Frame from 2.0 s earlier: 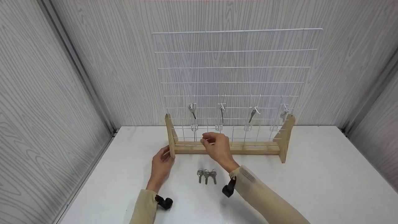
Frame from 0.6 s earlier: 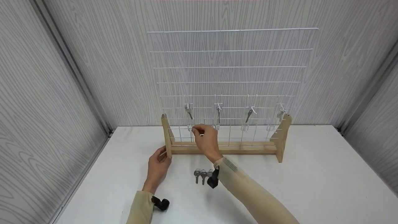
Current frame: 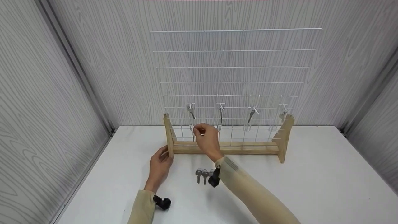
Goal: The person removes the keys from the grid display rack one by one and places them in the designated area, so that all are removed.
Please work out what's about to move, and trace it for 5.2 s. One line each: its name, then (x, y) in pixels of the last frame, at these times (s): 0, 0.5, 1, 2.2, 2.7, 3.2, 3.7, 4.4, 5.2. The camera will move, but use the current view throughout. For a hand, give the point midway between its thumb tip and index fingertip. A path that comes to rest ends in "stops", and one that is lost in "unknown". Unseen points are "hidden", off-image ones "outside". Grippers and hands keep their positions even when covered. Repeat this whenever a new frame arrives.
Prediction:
silver key with ring: (193, 135) (193, 135) (193, 137) (200, 144) (206, 148) (210, 151) (214, 155) (217, 162) (217, 172)
right hand: (191, 126) (191, 127) (191, 128) (198, 135) (203, 138) (208, 142) (212, 146) (214, 152) (215, 161)

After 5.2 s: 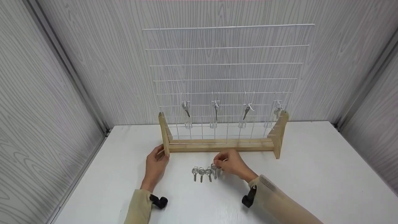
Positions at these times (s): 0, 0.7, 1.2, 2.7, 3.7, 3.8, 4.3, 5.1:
right hand: (212, 159) (213, 163) (212, 163) (213, 159) (232, 138) (235, 136) (256, 122) (279, 109)

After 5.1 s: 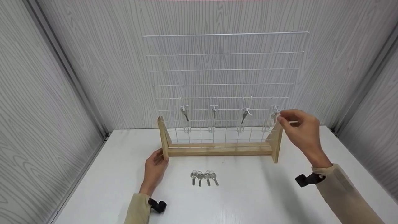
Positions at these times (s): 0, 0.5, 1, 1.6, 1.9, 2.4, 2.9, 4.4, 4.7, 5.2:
silver key with ring: (274, 116) (274, 116) (274, 115) (276, 116) (277, 116) (279, 119) (273, 127) (256, 146) (251, 147) (242, 151)
right hand: (276, 113) (277, 110) (275, 109) (276, 109) (277, 110) (278, 112) (271, 119) (253, 136) (249, 138) (240, 140)

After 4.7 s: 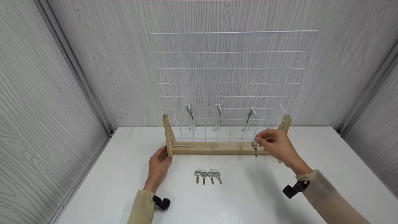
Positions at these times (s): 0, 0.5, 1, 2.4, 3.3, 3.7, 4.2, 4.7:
silver key with ring: (255, 147) (246, 150) (236, 156) (225, 173) (224, 177) stops
right hand: (253, 137) (244, 139) (234, 145) (223, 163) (221, 166) (221, 166) (221, 164) (224, 158)

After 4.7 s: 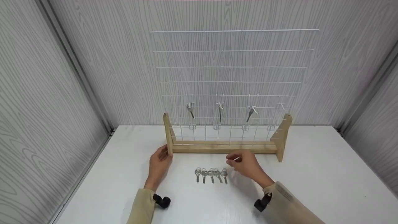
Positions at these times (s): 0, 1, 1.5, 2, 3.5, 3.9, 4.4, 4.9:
right hand: (224, 157) (233, 138) (238, 126) (247, 118) (252, 106) (253, 107) (255, 109) (257, 110)

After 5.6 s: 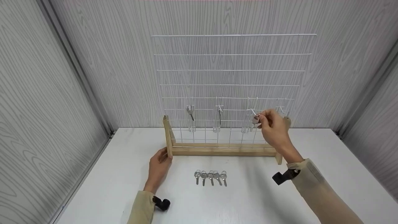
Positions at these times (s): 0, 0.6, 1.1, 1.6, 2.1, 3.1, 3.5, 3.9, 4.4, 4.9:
silver key with ring: (255, 122) (255, 125) (249, 137) (245, 145) (242, 152) (236, 164) (234, 175) (231, 176) stops
right hand: (256, 115) (257, 118) (251, 129) (246, 137) (243, 143) (236, 155) (232, 165) (230, 166) (230, 167) (229, 169)

